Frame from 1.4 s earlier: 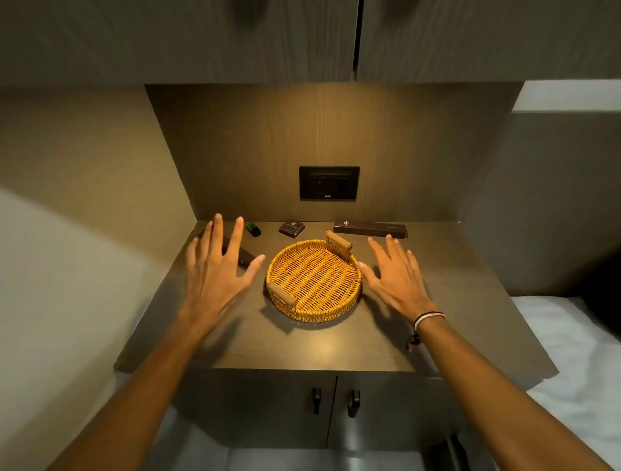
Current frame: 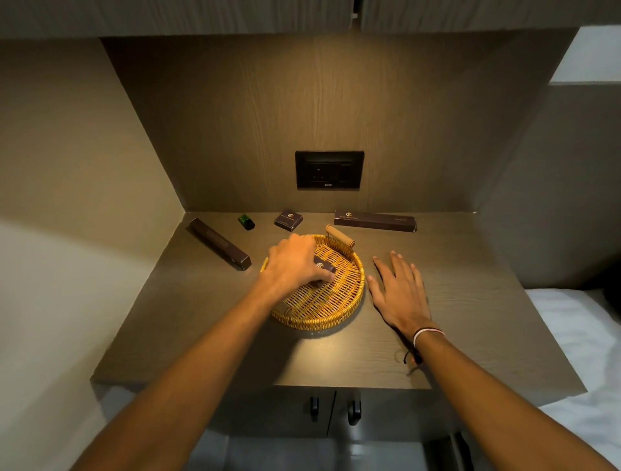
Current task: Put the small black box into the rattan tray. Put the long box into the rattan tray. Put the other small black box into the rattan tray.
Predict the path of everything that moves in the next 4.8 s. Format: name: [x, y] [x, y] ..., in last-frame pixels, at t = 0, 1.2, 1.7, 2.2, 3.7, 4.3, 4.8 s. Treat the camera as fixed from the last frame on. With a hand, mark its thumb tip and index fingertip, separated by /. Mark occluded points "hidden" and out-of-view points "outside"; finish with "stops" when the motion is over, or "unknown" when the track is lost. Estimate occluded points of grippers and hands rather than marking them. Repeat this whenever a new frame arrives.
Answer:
small dark square box: [323, 265] [342, 290] stops
long dark brown box: [376, 221] [376, 221] [377, 220] [321, 199] [319, 243] stops
small dark square box: [288, 220] [288, 220] [288, 220] [288, 220] hidden [252, 217] [315, 270]
left hand: [338, 277]/[314, 262] [332, 218]/[335, 208] [345, 221]/[347, 212] [276, 203]/[289, 188] [285, 227]/[296, 215] [245, 224]/[254, 204] [307, 274]/[327, 257]
right hand: [372, 277]/[377, 258] [383, 285]/[391, 263] [382, 284]/[390, 263] [377, 280]/[387, 262] [376, 274]/[382, 254] stops

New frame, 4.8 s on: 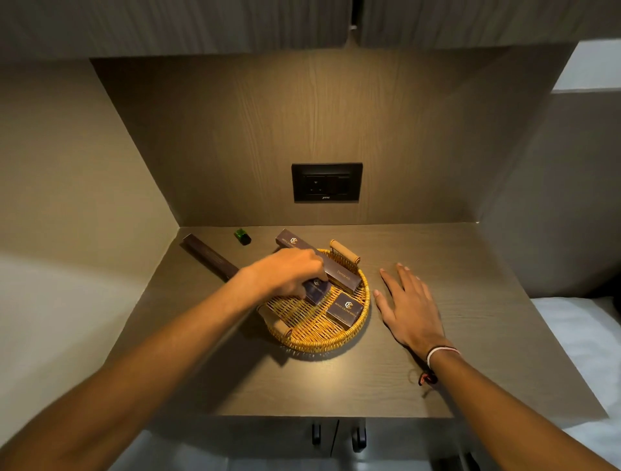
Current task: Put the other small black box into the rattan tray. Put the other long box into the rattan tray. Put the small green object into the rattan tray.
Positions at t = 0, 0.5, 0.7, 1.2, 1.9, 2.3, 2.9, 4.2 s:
long dark brown box: [213, 259] [213, 259] [213, 259] [210, 264] [295, 311] [276, 294] stops
small green bottle: [243, 237] [243, 237] [243, 237] [243, 237] [243, 237] [243, 237] hidden [282, 268]
left hand: [307, 293]/[328, 274] [302, 290]/[324, 276] [245, 272]/[264, 250] [218, 275]/[226, 261] [290, 310]/[307, 305] [284, 275]/[288, 266] [246, 244]/[245, 239] [282, 267]/[286, 249]

